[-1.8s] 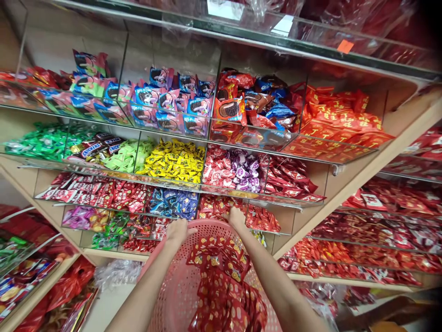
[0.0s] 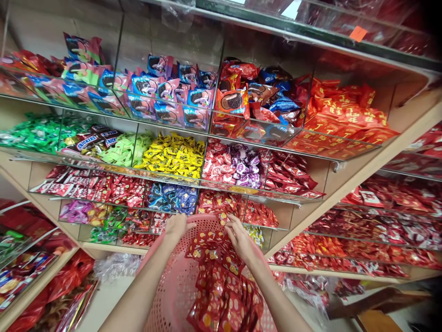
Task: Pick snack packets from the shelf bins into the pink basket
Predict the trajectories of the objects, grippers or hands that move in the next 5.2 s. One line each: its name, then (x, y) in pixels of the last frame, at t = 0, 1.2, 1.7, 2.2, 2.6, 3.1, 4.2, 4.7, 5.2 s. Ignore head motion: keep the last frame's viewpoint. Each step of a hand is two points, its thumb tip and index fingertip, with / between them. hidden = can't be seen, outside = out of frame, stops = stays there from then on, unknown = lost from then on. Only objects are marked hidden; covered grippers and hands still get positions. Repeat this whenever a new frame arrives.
red snack packet: (222, 219) (202, 240) hidden hidden hidden hidden hidden hidden hidden
red snack packet: hidden hidden hidden (229, 205) (225, 214) (228, 219) (206, 239) hidden hidden
right hand: (229, 229)/(225, 229) (200, 233)/(203, 229) (225, 210)/(224, 206) (229, 207)/(230, 198) (224, 217)/(228, 206) (225, 220)/(229, 216) (204, 246)/(210, 244) (207, 242)/(214, 246) (214, 245)/(214, 252)

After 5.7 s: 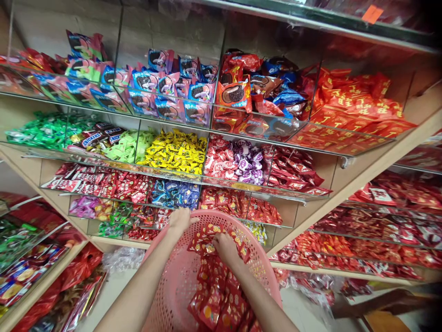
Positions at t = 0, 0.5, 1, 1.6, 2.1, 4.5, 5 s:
red snack packet: hidden hidden hidden (239, 212) (225, 231) hidden hidden
red snack packet: hidden hidden hidden hidden hidden (240, 202) (226, 211)
right hand: (217, 241)/(216, 245) (219, 233)/(222, 236) unknown

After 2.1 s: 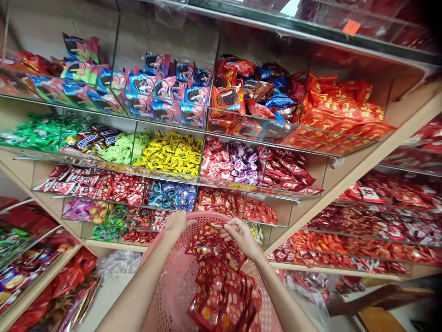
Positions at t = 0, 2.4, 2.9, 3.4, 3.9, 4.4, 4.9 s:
red snack packet: hidden (236, 202) (223, 211) (227, 226) (233, 233) (236, 229) hidden
right hand: (228, 225)/(229, 228) (236, 206)/(236, 206) (234, 212)/(232, 217) (230, 224)/(229, 226) (235, 232)/(233, 234) (237, 226)/(233, 227) (229, 201)/(229, 199)

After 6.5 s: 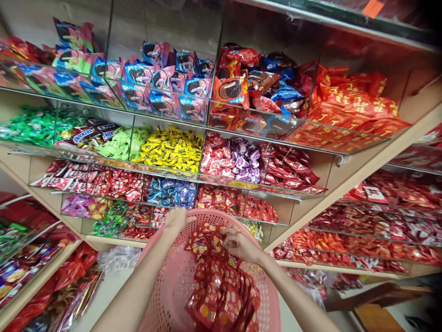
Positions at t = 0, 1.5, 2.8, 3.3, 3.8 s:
red snack packet: hidden hidden (224, 213) (229, 248) (229, 248)
right hand: (227, 249)/(224, 250) (235, 252)/(233, 251) (226, 218)/(230, 216) (229, 254)/(230, 245) (228, 255)/(232, 245)

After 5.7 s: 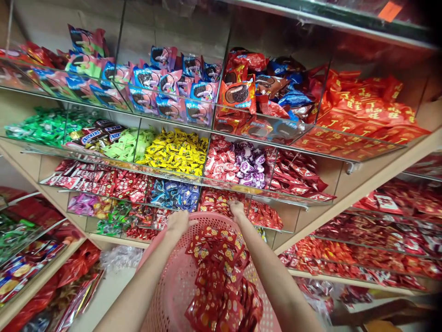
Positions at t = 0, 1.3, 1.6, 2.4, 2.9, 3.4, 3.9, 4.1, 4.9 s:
red snack packet: (231, 200) (218, 227) hidden hidden hidden hidden hidden hidden hidden
right hand: (227, 199)/(228, 202) (215, 233)/(214, 221) (203, 253)/(200, 234) (200, 261)/(200, 244) (199, 260)/(199, 244) (201, 259)/(204, 244) (199, 258)/(206, 245) (203, 256)/(207, 244) (204, 214)/(208, 217)

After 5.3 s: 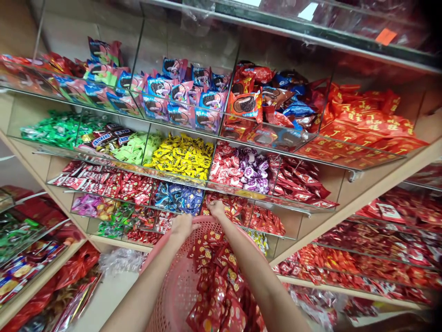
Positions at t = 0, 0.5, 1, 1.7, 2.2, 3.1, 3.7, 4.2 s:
red snack packet: (212, 199) (222, 214) (222, 236) hidden hidden hidden hidden hidden
right hand: (206, 203)/(209, 208) (221, 216)/(221, 219) (224, 235)/(226, 233) (229, 232)/(226, 230) (238, 227)/(236, 228) (218, 254)/(217, 233) (228, 244)/(217, 233) (230, 243)/(215, 233)

